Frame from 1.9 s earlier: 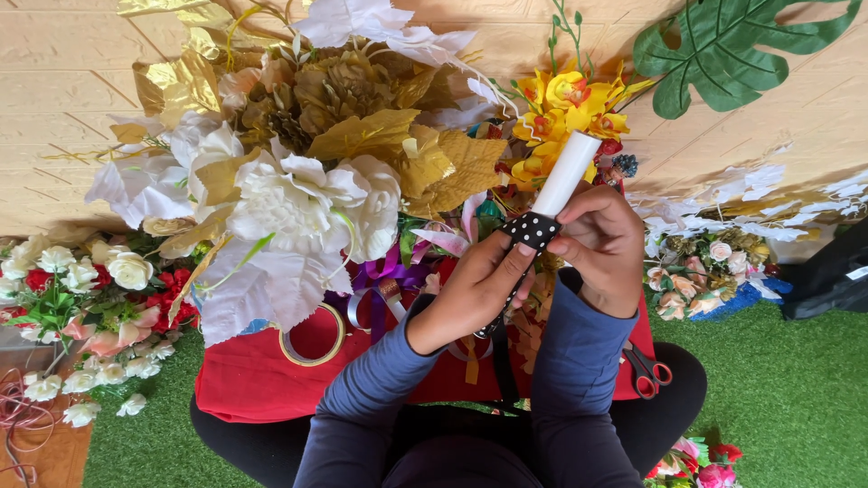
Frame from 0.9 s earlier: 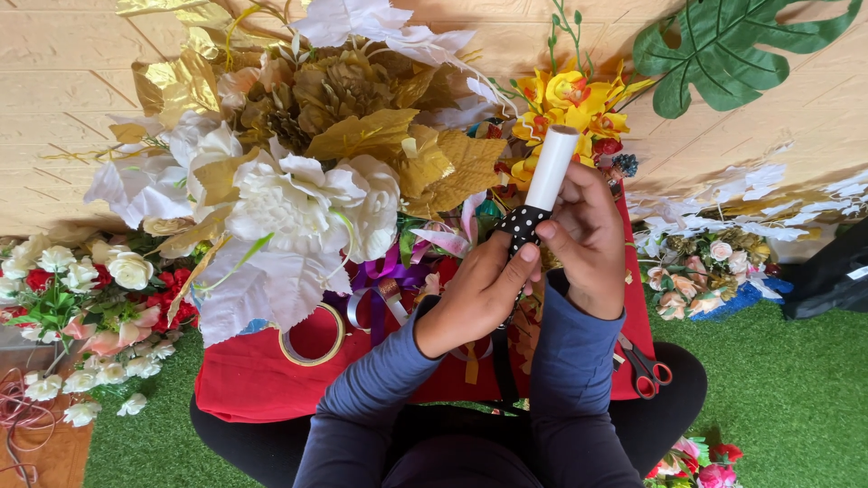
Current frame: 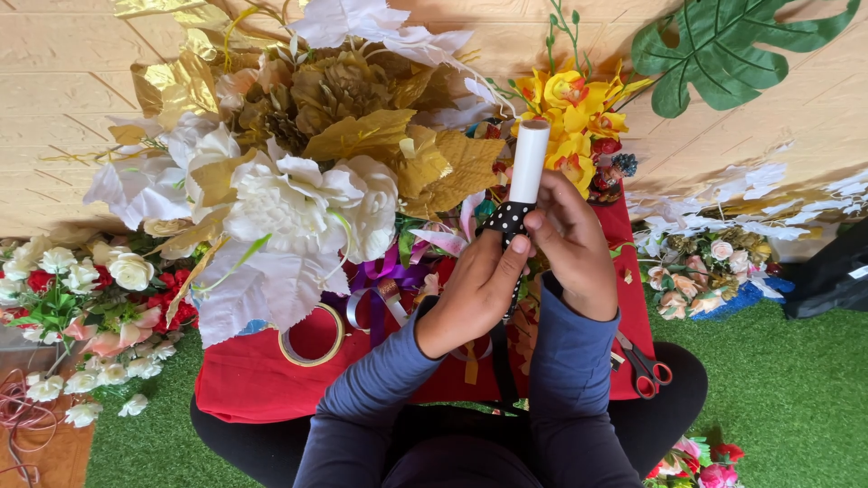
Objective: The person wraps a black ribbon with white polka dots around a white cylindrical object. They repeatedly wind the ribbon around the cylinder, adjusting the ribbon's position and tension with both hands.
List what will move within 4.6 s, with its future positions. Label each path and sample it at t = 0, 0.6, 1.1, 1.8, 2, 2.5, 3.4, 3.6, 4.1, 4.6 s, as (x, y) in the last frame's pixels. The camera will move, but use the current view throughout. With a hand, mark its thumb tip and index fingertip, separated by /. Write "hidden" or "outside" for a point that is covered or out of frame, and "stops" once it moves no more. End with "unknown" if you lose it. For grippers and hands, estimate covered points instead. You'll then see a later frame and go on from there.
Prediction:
left hand: (516, 235)/(525, 258) (543, 251)/(518, 276) (541, 254)/(519, 273) (538, 254)/(508, 280) (534, 251)/(499, 279) (534, 253)/(496, 285) (534, 258)/(504, 277) (536, 257)/(510, 273) stops
right hand: (533, 216)/(523, 177) (529, 220)/(515, 192) (531, 222)/(518, 192) (526, 220)/(514, 192) (521, 216)/(512, 188) (516, 217)/(506, 191) (517, 218)/(506, 191) (522, 216)/(511, 192) stops

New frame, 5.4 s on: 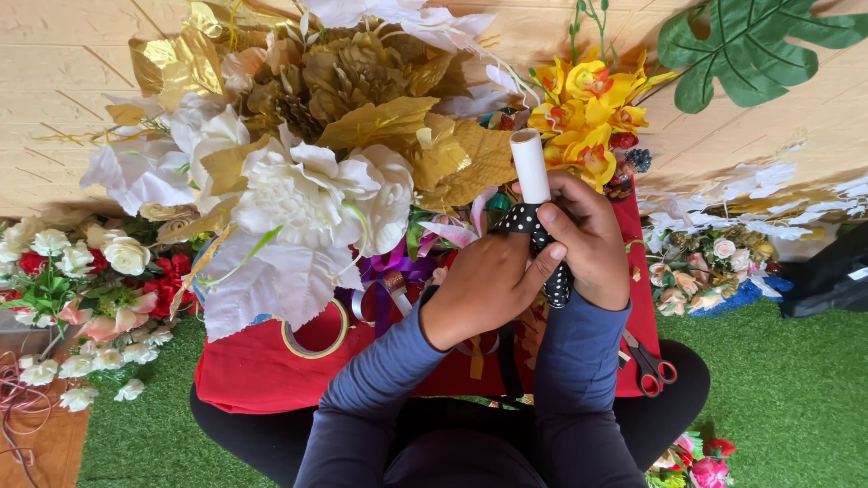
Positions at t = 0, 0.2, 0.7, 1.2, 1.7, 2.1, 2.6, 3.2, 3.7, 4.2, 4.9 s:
white cylindrical tube: (540, 211) (539, 210) (538, 209) (536, 207) (536, 201) (538, 200) (553, 210) (552, 202) (567, 208) (560, 217) (575, 246)
black ribbon with white polka dots: (528, 224) (526, 222) (526, 221) (524, 219) (524, 213) (527, 213) (545, 223) (539, 218) (557, 229) (555, 238) (548, 252)
left hand: (554, 256)/(533, 259) (554, 254)/(532, 258) (555, 252)/(531, 256) (554, 252)/(529, 251) (557, 247)/(528, 246) (558, 244)/(532, 245) (561, 254)/(527, 269) (549, 245)/(523, 253) (549, 250)/(532, 262) (544, 242)/(550, 247) (556, 265)/(593, 276)
right hand: (542, 205)/(530, 189) (541, 206)/(529, 188) (542, 204)/(530, 188) (543, 201)/(527, 185) (538, 195)/(519, 180) (541, 197)/(525, 179) (576, 192)/(539, 197) (573, 222)/(574, 209) (634, 244)/(620, 239) (630, 282)/(613, 258) (683, 211)/(665, 192)

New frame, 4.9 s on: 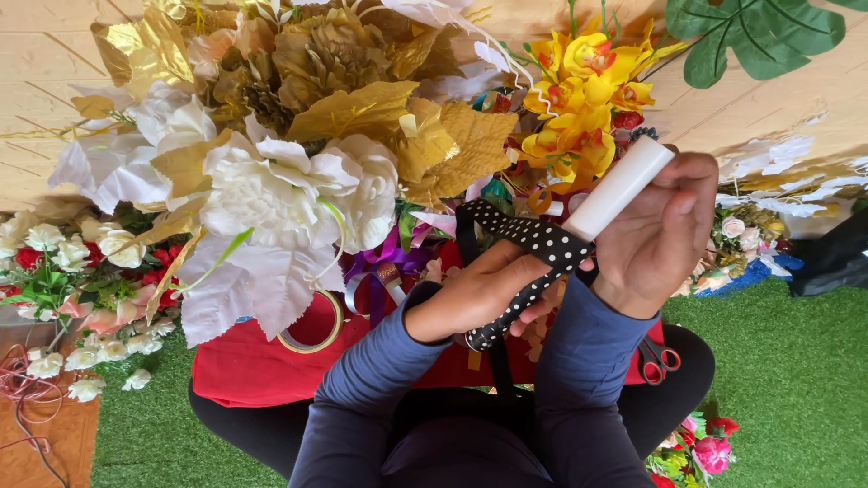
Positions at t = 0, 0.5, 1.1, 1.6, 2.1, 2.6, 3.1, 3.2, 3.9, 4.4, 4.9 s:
white cylindrical tube: (572, 237) (584, 273) (571, 263) (568, 259) (572, 246) (584, 255) (583, 257) (583, 257) (589, 260) (597, 266) (595, 257)
black ribbon with white polka dots: (544, 244) (554, 277) (545, 273) (544, 267) (546, 254) (555, 257) (555, 258) (555, 257) (561, 260) (566, 263) (567, 256)
left hand: (552, 259)/(592, 268) (568, 282)/(562, 331) (556, 279)/(567, 317) (560, 277)/(560, 312) (558, 264)/(555, 316) (570, 275)/(541, 305) (578, 267)/(540, 304) (575, 268)/(540, 301) (569, 277)/(546, 307) (570, 289)/(558, 304) (573, 282)/(568, 291)
right hand: (688, 199)/(669, 177) (591, 301)/(542, 205) (567, 249)/(509, 233) (567, 238)/(514, 229) (556, 226)/(510, 214) (548, 204)/(519, 196) (552, 205)/(523, 200) (551, 206)/(522, 200) (554, 207)/(522, 201) (559, 217)/(529, 204) (559, 201)/(530, 191)

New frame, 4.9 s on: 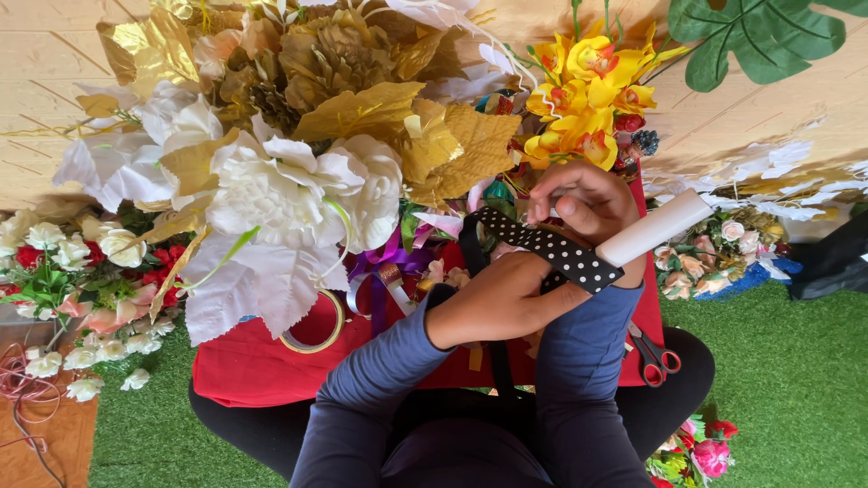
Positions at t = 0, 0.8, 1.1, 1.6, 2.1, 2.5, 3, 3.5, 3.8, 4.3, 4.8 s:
white cylindrical tube: (597, 259) (594, 258) (593, 258) (591, 259) (595, 262) (596, 257) (601, 258) (627, 285) (601, 259) (549, 219) (544, 224)
black ribbon with white polka dots: (568, 258) (565, 255) (565, 255) (564, 255) (567, 256) (568, 255) (572, 257) (594, 280) (577, 260) (530, 234) (523, 235)
left hand: (575, 284)/(569, 293) (580, 282)/(558, 295) (581, 261)/(547, 299) (578, 258)/(541, 314) (576, 276)/(556, 292) (580, 277)/(556, 290) (586, 286)/(577, 273) (609, 313)/(579, 311) (581, 285)/(548, 296) (551, 244)/(556, 225) (528, 234)/(526, 297)
right hand: (561, 203)/(532, 193) (555, 197)/(529, 189) (553, 196)/(526, 189) (554, 195)/(529, 190) (552, 195)/(527, 188) (550, 189)/(526, 185) (555, 188)/(532, 184) (559, 184)/(532, 186) (555, 180)/(529, 186) (594, 202)/(580, 175) (599, 251)/(580, 172)

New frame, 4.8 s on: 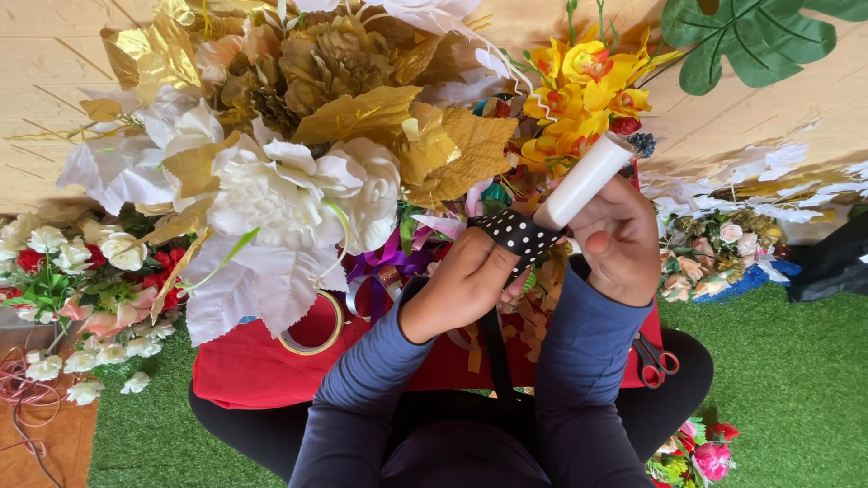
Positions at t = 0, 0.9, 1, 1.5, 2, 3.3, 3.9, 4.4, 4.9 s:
white cylindrical tube: (542, 225) (555, 225) (566, 216) (608, 200) (588, 225) (568, 228) (559, 225) (542, 220) (542, 221)
black ribbon with white polka dots: (521, 236) (524, 238) (532, 227) (572, 225) (558, 245) (548, 246) (540, 243) (530, 241) (529, 240)
left hand: (526, 235)/(524, 297) (539, 236)/(536, 291) (534, 235)/(540, 284) (533, 241)/(550, 212) (538, 248)/(531, 187) (557, 238)/(540, 194) (559, 243)/(534, 184) (554, 248)/(523, 189) (552, 251)/(522, 191)
right hand: (596, 252)/(578, 174) (565, 242)/(555, 198) (572, 231)/(565, 194) (629, 208)/(605, 180) (592, 236)/(569, 203) (578, 237)/(550, 199) (561, 224)/(541, 190) (536, 214)/(529, 187) (531, 219)/(524, 187)

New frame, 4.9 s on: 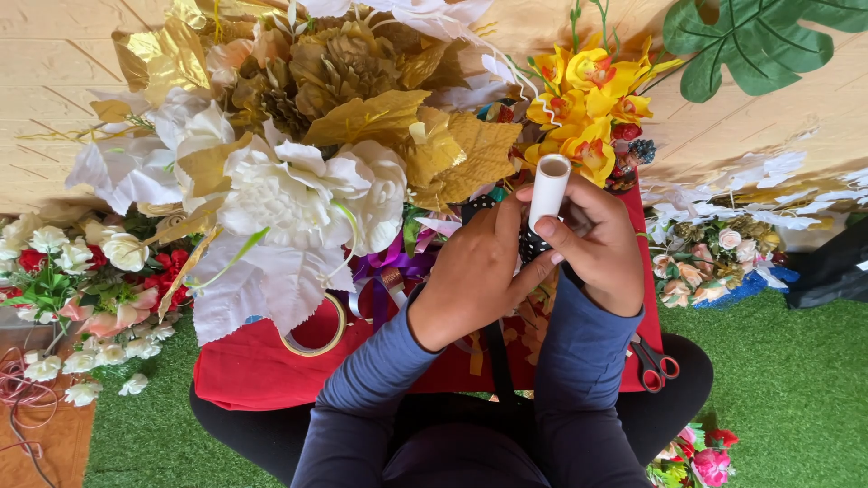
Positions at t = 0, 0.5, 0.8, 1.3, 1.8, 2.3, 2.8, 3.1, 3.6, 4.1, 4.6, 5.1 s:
white cylindrical tube: (544, 225) (541, 222) (536, 217) (533, 216) stops
right hand: (533, 223)/(526, 192) (529, 219)/(522, 187) (522, 212)/(515, 186) (518, 209)/(513, 184) (517, 207)/(514, 185) (512, 201)/(511, 184) (510, 201)/(512, 183) (510, 197)/(513, 185) (510, 199)/(513, 187) (512, 201)/(514, 184) (511, 202)/(510, 182) (511, 203)/(507, 177)

